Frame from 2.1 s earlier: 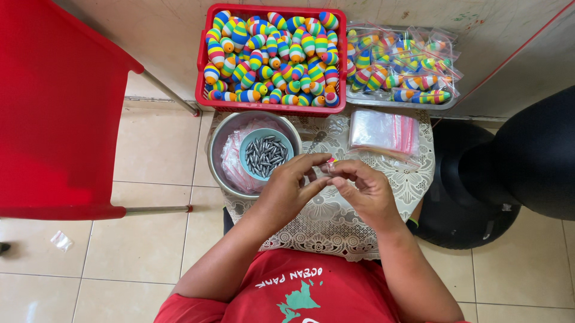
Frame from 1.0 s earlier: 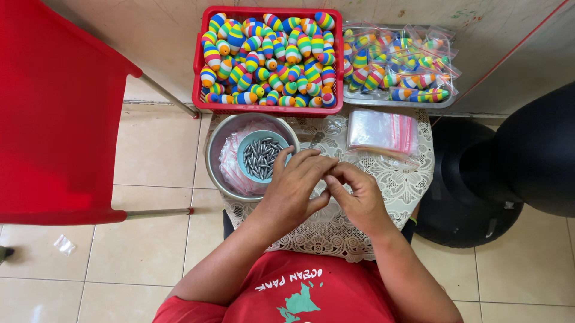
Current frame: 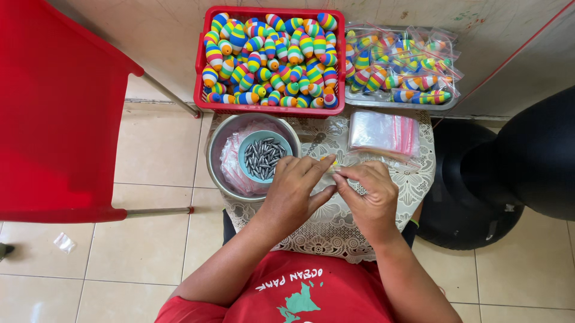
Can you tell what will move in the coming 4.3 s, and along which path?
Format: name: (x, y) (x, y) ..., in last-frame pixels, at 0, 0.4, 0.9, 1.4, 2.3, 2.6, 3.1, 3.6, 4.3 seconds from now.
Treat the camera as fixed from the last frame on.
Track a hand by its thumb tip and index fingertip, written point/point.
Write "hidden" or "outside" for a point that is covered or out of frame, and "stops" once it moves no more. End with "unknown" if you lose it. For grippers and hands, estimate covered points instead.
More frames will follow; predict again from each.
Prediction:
small clear zip bag: (332, 173) (329, 175) (327, 176) (329, 182) (328, 180) (320, 179) (317, 177) (301, 168) (301, 173)
left hand: (334, 187)/(334, 158) (333, 188)/(333, 159) (326, 179)/(329, 170) (324, 174)/(322, 181) (332, 198)/(337, 162) (328, 183)/(330, 166) (323, 183)/(325, 168) (317, 176)/(308, 151) (320, 184)/(311, 151)
right hand: (336, 174)/(335, 171) (332, 181)/(329, 179) (335, 181)/(328, 180) (327, 192)/(323, 192) (330, 189)/(325, 178) (323, 196)/(320, 179) (323, 196)/(314, 175) (370, 166)/(374, 153) (340, 170)/(349, 146)

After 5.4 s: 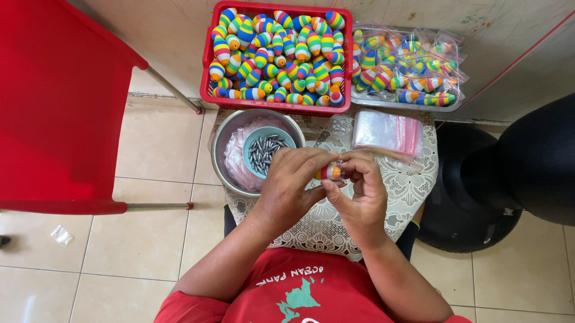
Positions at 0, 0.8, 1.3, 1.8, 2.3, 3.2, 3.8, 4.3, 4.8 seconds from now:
striped egg-shaped foam float: (328, 172) (316, 161) (312, 170) (324, 181) (329, 176) (313, 175) stops
small clear zip bag: (326, 172) (321, 163) (318, 169) (326, 177) (330, 172) (319, 173) (318, 173) (312, 174) (312, 173)
left hand: (338, 182)/(335, 156) (331, 175)/(328, 160) (330, 181)/(324, 160) (332, 168)/(331, 166) (329, 164)/(331, 164) (325, 158)/(325, 165) (327, 162)/(326, 169) (331, 166)/(329, 168) (332, 168)/(330, 169)
right hand: (325, 180)/(343, 168) (340, 179)/(335, 175) (341, 178)/(338, 179) (342, 179)/(340, 178) (347, 177)/(346, 177) (330, 181)/(334, 186) (333, 178)/(334, 174) (335, 171)/(334, 170) (330, 171)/(332, 171)

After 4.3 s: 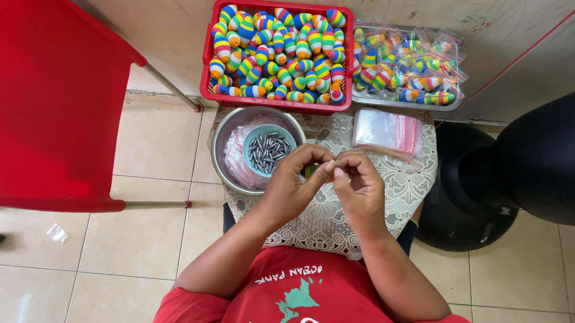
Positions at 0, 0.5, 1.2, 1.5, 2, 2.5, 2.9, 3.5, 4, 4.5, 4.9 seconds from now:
striped egg-shaped foam float: (312, 170) (313, 170) (314, 171) (312, 172) (311, 172) (312, 172) (308, 169) (306, 168) (305, 167) (322, 183) (326, 182)
small clear zip bag: (314, 170) (314, 170) (315, 171) (314, 172) (313, 172) (314, 172) (312, 169) (311, 167) (312, 167) (325, 182) (331, 183)
left hand: (333, 162)/(331, 165) (334, 164)/(332, 165) (336, 167)/(333, 169) (336, 168)/(331, 170) (334, 165)/(332, 170) (328, 161)/(324, 165) (325, 157)/(321, 160) (322, 154)/(319, 158) (320, 151)/(318, 156) (346, 181)/(340, 181) (348, 184)/(341, 170)
right hand: (336, 168)/(335, 167) (332, 168)/(333, 168) (332, 171)/(336, 171) (329, 170)/(333, 172) (331, 173)/(332, 175) (328, 175)/(327, 178) (325, 176)/(326, 181) (322, 180)/(323, 185) (325, 180)/(321, 193) (339, 188)/(337, 188) (343, 186)/(339, 185)

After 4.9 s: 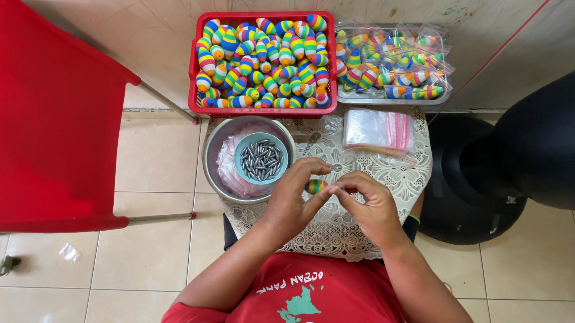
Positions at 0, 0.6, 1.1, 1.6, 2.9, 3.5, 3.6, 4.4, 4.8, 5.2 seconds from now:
striped egg-shaped foam float: (315, 187) (370, 80) (360, 78) (353, 77) hidden hidden hidden hidden hidden hidden
small clear zip bag: (321, 187) (375, 80) (362, 79) (353, 79) hidden hidden hidden hidden hidden hidden
left hand: (336, 187)/(329, 174) (315, 175)/(310, 160) (313, 175)/(308, 161) (316, 177)/(309, 159) (289, 166)/(285, 152) (210, 154)/(208, 153) (220, 160)/(216, 160) (234, 158)/(229, 155) (231, 153)/(227, 155) (209, 143)/(209, 147)
right hand: (333, 189)/(330, 189) (392, 90)/(384, 84) (344, 81)/(346, 80) (348, 92)/(352, 67) (356, 81)/(356, 78) (393, 151)/(386, 151) (371, 159)/(365, 159) (341, 174)/(335, 173) stops

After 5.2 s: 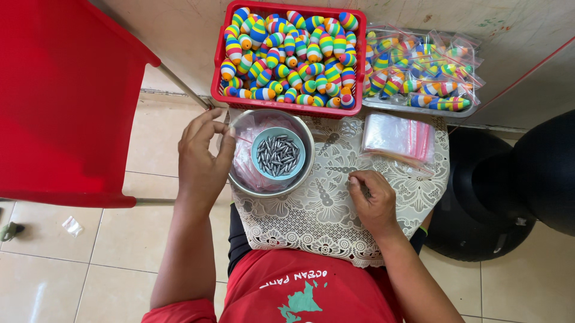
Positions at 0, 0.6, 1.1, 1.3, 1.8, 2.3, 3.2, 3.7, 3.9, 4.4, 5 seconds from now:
small clear zip bag: (239, 142) (358, 172) (341, 180) (342, 174) (334, 178) (342, 177) (350, 178) (354, 178) (355, 180) (344, 188) (360, 190)
left hand: (230, 132)/(229, 137) (337, 180)/(337, 184) (337, 177)/(331, 174) (333, 176)/(327, 177) (312, 165)/(309, 153) (346, 192)/(347, 165) (332, 166)/(330, 150) (357, 189)/(359, 156) (357, 189)/(361, 172) (365, 200)/(367, 173) (355, 184)/(360, 177)
right hand: (355, 177)/(349, 177) (351, 196)/(346, 184) (348, 194)/(350, 191) (357, 184)/(358, 180) (358, 180)/(359, 178) (366, 176)/(359, 186) (377, 179)/(365, 188) (368, 184)/(356, 183) (370, 184)/(357, 185) (367, 179)/(360, 195) (378, 201)/(384, 181)

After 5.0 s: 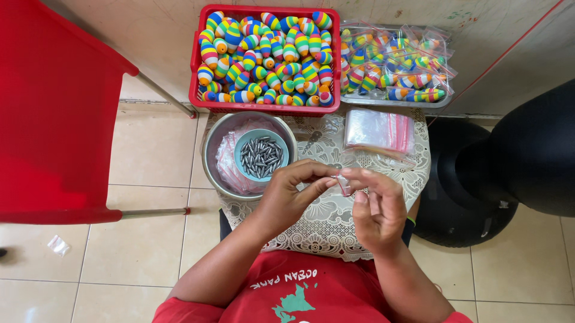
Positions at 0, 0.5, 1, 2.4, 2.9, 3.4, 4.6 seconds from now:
small clear zip bag: (340, 185) (329, 188) (321, 198) (325, 186) (328, 189) hidden hidden
left hand: (335, 179)/(339, 172) (329, 177)/(335, 185) (322, 180)/(325, 191) (306, 170)/(299, 149) (316, 176)/(320, 180) (335, 202)/(343, 175) (338, 200)/(337, 179)
right hand: (358, 195)/(361, 174) (344, 185)/(341, 178) (329, 207)/(326, 207) (349, 191)/(335, 190) (333, 199)/(319, 196) (330, 197)/(323, 203) (329, 197)/(321, 191)

